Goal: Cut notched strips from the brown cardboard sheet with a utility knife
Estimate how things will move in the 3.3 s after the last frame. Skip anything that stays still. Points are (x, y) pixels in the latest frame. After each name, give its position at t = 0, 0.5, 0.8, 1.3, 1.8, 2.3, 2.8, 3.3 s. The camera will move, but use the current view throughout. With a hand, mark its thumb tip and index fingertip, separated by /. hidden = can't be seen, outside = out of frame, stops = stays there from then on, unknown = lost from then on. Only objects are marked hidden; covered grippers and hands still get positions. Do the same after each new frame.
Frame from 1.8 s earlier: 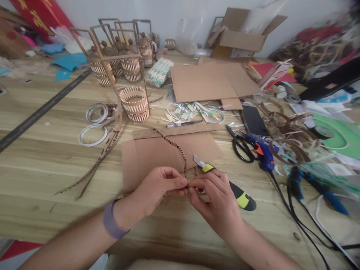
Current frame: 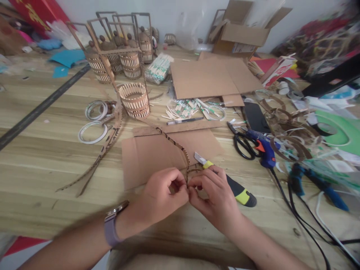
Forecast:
left hand: (183, 187)/(181, 192) (185, 191)/(182, 193) (197, 190)/(185, 189) (184, 186)/(180, 193) (184, 184)/(182, 190) (187, 184)/(181, 189) (185, 180)/(187, 187) (185, 179)/(186, 193)
right hand: (192, 183)/(192, 191) (196, 183)/(197, 194) (196, 182)/(194, 189) (199, 185)/(200, 193) (194, 181)/(197, 186) (200, 178)/(203, 184) (195, 183)/(196, 191) (196, 183)/(199, 190)

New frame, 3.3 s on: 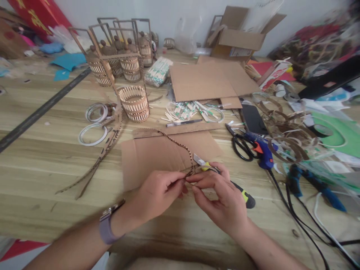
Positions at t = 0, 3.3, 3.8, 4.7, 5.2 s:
thin notched cardboard strip: (190, 154) (98, 150) stops
brown cardboard sheet: (167, 156) (171, 154) (174, 154) (173, 148) (173, 148)
black and yellow utility knife: (232, 186) (232, 186) (232, 186) (213, 209) (216, 210)
flat cardboard straightedge strip: (178, 130) (178, 130) (178, 130) (179, 129) (182, 137)
left hand: (184, 181)/(186, 194) (139, 181)/(140, 159) (135, 170)/(142, 154) (154, 136)/(157, 131) (150, 142)/(153, 138)

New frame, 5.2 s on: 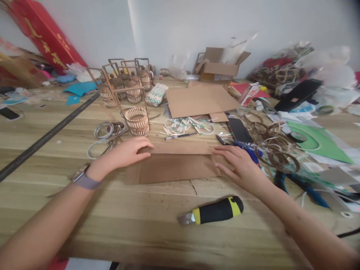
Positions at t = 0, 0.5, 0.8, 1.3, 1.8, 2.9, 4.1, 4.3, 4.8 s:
flat cardboard straightedge strip: (179, 148) (175, 169) stops
left hand: (151, 154)/(154, 150) (135, 178)/(140, 173) (130, 179)/(137, 176) (130, 183)/(136, 177) (128, 183)/(135, 179) (127, 181)/(135, 178) unknown
right hand: (215, 164)/(210, 155) (212, 172)/(206, 168) (214, 171)/(207, 167) (216, 170)/(208, 166) (216, 170)/(207, 166) (216, 170)/(207, 166) (216, 169)/(207, 166) (216, 169)/(207, 166) (214, 165)/(205, 163)

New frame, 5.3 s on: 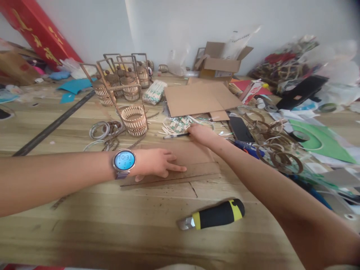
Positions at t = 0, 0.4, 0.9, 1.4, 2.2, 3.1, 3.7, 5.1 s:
clear and black pen: (181, 135) (240, 153) (231, 179) (230, 179) (205, 179) (275, 175) (198, 178) (257, 172)
right hand: (188, 137)/(188, 134) (218, 150)/(213, 151) (217, 171)/(217, 174) (217, 170)/(214, 170) (183, 180)/(182, 181) (238, 169)/(238, 171) (180, 180)/(179, 181) (227, 170)/(230, 175)

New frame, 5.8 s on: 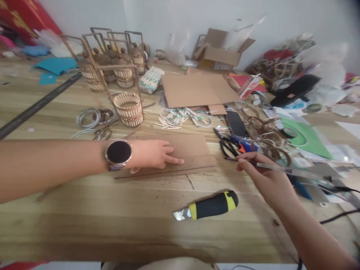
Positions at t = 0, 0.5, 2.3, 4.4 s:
clear and black pen: (273, 167) (176, 177) (191, 174) hidden
right hand: (235, 161)/(235, 162) (158, 180)/(155, 179) (169, 174)/(166, 176) unknown

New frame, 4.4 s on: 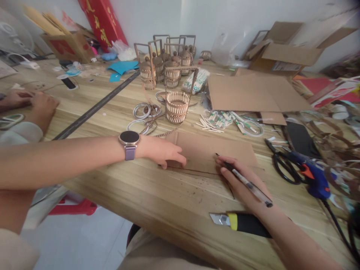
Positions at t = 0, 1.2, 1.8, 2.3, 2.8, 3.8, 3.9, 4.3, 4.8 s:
clear and black pen: hidden (231, 184) (237, 184) (184, 176) (180, 176) (203, 180) (195, 180) (213, 177) (212, 174)
left hand: (165, 166)/(182, 167) (165, 165)/(182, 167) (165, 158)/(179, 167) (164, 158)/(164, 166) (164, 157)/(163, 164) (165, 160)/(175, 169) (165, 160)/(172, 169) (166, 159)/(180, 168) (165, 159)/(180, 168)

